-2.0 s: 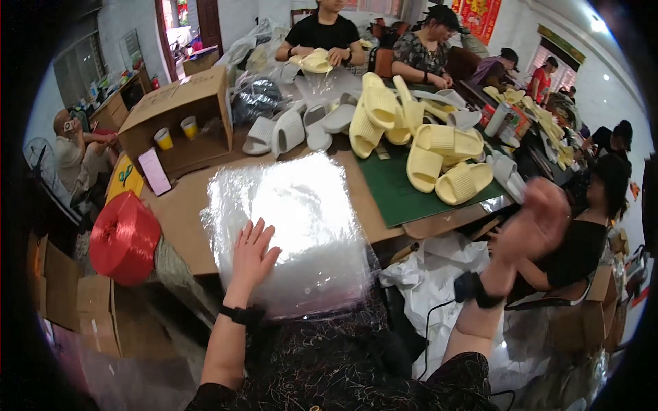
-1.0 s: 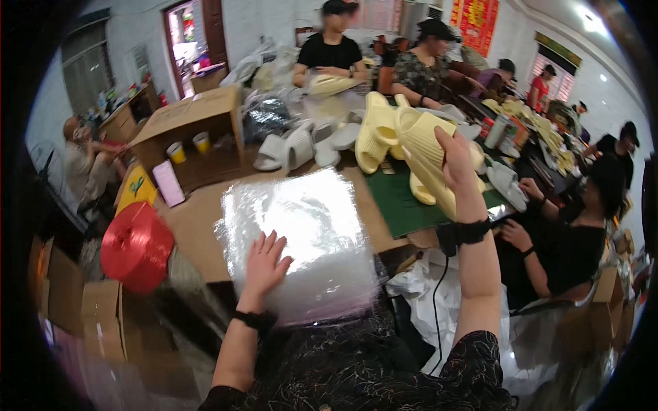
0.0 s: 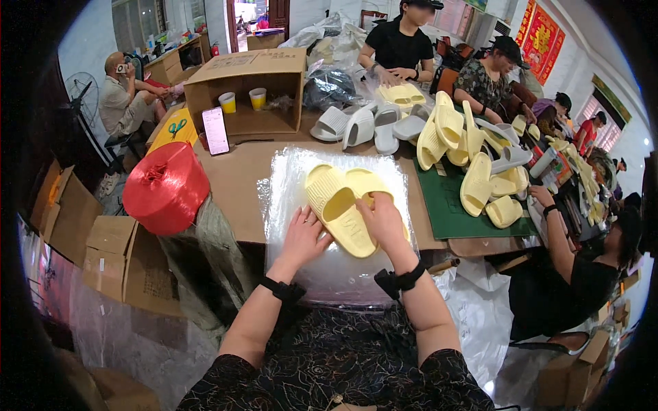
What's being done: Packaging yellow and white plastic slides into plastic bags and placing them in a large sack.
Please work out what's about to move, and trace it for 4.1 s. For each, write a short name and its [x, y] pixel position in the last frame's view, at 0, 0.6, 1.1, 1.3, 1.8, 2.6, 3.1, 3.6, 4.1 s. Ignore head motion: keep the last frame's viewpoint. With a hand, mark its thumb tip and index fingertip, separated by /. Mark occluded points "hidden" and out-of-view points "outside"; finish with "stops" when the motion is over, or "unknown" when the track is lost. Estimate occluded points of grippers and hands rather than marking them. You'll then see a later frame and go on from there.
pair of yellow slides: [354, 207] [353, 207] [414, 207] [427, 220] [430, 252] [399, 273] [356, 202] [336, 191] [342, 198]
clear plastic bag: [334, 226] [334, 226] [334, 214] [338, 199] [336, 201] [337, 201] [344, 210] [337, 207] [338, 206]
left hand: [330, 233]/[327, 214] [332, 236]/[327, 214] [330, 220]/[323, 192] [328, 199]/[322, 172] [332, 255]/[335, 233] [349, 230]/[354, 217] [355, 255]/[369, 244] [319, 253]/[330, 243] [280, 250]/[298, 220]
right hand: [358, 207]/[372, 200] [347, 199]/[361, 203] [418, 201]/[423, 214] [435, 214]/[436, 229] [437, 249]/[433, 245] [402, 274]/[408, 272] [354, 209]/[364, 215] [326, 192]/[342, 181] [398, 227]/[403, 227]

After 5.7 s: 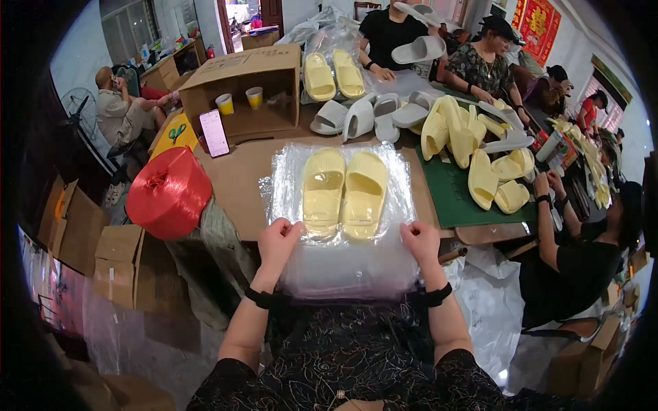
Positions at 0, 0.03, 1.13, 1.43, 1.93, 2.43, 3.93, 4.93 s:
pair of yellow slides: [344, 193] [344, 193] [344, 193] [344, 193] [346, 194] [351, 190] [202, 306] hidden
clear plastic bag: [345, 195] [345, 195] [343, 194] [343, 193] [345, 193] [350, 191] [210, 307] hidden
left hand: [296, 225]/[291, 233] [296, 225]/[290, 232] [331, 247]/[331, 222] [318, 235]/[312, 213] [326, 221]/[304, 209] [331, 218]/[334, 207] [198, 310]/[199, 308] [174, 246]/[170, 241]
right hand: [403, 225]/[409, 234] [402, 225]/[409, 234] [366, 247]/[379, 216] [371, 247]/[388, 218] [371, 244]/[388, 217] [385, 239]/[392, 214] [376, 248]/[384, 225] [366, 251]/[379, 229]

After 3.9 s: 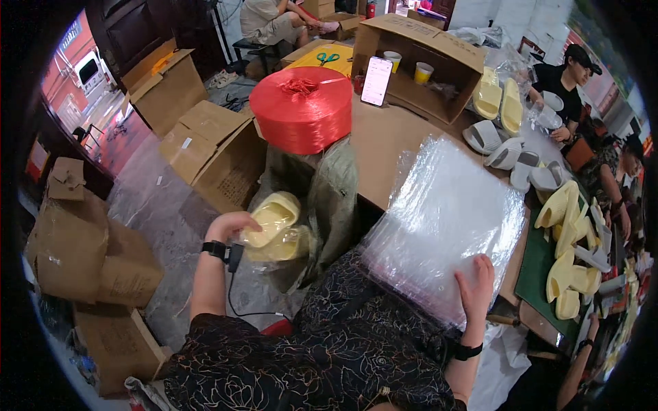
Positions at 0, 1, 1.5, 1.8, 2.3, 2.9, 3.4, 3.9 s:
pair of white slides: hidden [586, 261] [586, 261] [586, 261] [589, 257] [533, 186] [463, 208] [469, 212]
left hand: [258, 226]/[259, 224] [278, 156]/[276, 149] [434, 249]/[446, 226] [433, 249]/[445, 225] [435, 249]/[445, 224] stops
right hand: [460, 274]/[479, 259] [451, 271]/[473, 260] [460, 272]/[477, 256] [564, 252]/[572, 253] [571, 250]/[580, 246] [580, 215]/[586, 195] [520, 213]/[525, 205] outside/[528, 406]

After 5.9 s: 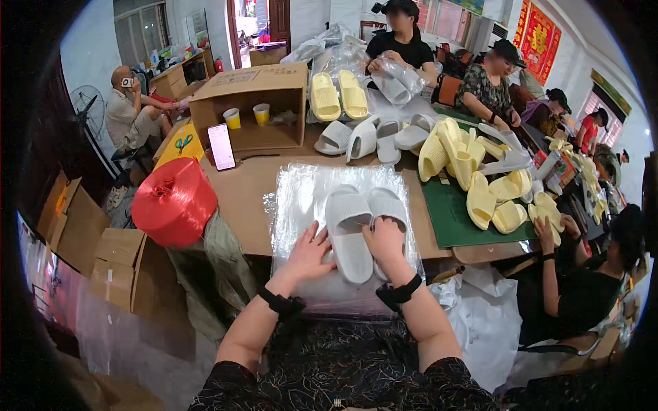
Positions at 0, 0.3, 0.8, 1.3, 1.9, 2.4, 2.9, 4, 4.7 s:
pair of white slides: [366, 230] [406, 232] [431, 243] [422, 264] [383, 289] [372, 262] [348, 205] [348, 212] [364, 212]
clear plastic bag: [344, 238] [338, 232] [339, 217] [338, 211] [341, 208] [343, 229] stops
left hand: [335, 264]/[334, 235] [336, 252]/[332, 224] [333, 270]/[333, 242] [338, 249]/[339, 234] [338, 234]/[340, 231] [359, 255]/[368, 243] [322, 276]/[335, 252] [159, 233]/[142, 222] [187, 235]/[180, 193]
right hand: [362, 228]/[377, 226] [409, 232]/[416, 236] [438, 242]/[441, 249] [428, 263]/[431, 258] [398, 294]/[397, 282] [374, 263]/[384, 261] [344, 205]/[355, 206] [344, 207]/[355, 208] [350, 205]/[360, 207]

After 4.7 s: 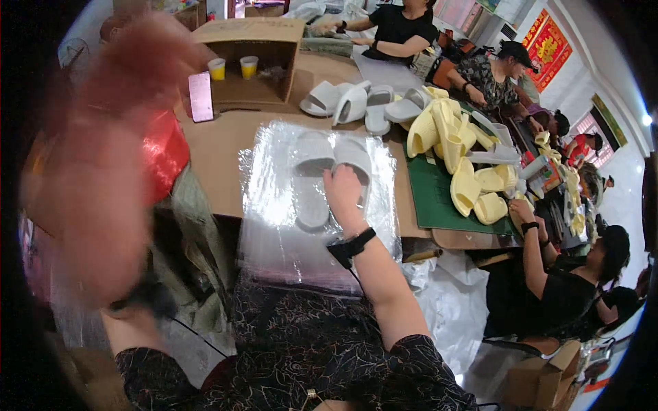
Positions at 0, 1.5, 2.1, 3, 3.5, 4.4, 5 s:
pair of white slides: [331, 179] [316, 179] [316, 179] [316, 179] [316, 178] [332, 160] [332, 156]
clear plastic bag: [324, 193] [324, 193] [323, 181] [319, 179] [318, 178] [334, 157] [325, 155]
left hand: [129, 209]/[122, 155] [255, 240]/[261, 238] [269, 201]/[264, 184] [298, 227]/[299, 201] [294, 208]/[269, 192] [283, 201]/[287, 176] [302, 211]/[302, 193]
right hand: [316, 170]/[327, 173] [364, 248]/[367, 242] [377, 206]/[380, 215] [343, 208]/[362, 189] [339, 205]/[358, 190] [350, 206]/[353, 196] [344, 203]/[357, 189]

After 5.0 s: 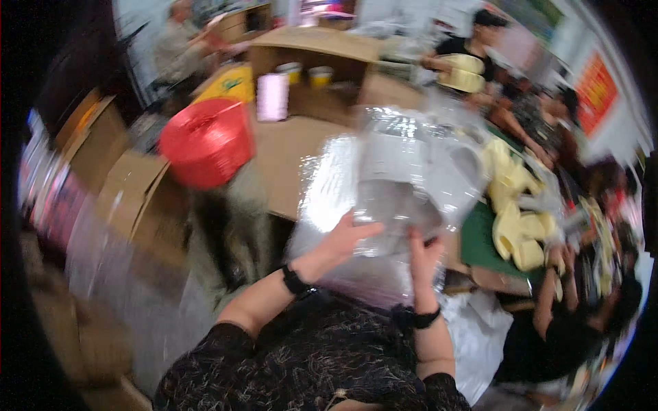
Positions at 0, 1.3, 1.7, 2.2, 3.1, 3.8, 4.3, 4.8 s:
pair of white slides: [416, 185] [252, 234] hidden hidden hidden hidden hidden hidden
clear plastic bag: [416, 183] [253, 234] hidden hidden hidden hidden hidden hidden
pair of yellow slides: [517, 242] [517, 242] [517, 242] [517, 242] [517, 242] [519, 245] [529, 221] [514, 196]
left hand: [377, 226]/[379, 210] [256, 232]/[256, 228] [233, 210]/[242, 219] [250, 215]/[245, 219] [367, 236]/[371, 210] stops
right hand: [413, 230]/[427, 221] [406, 241]/[408, 237] [407, 244]/[412, 241] [402, 245]/[407, 240] [407, 232]/[407, 229] [506, 231]/[520, 226] [523, 208]/[528, 208] [541, 173]/[530, 176]

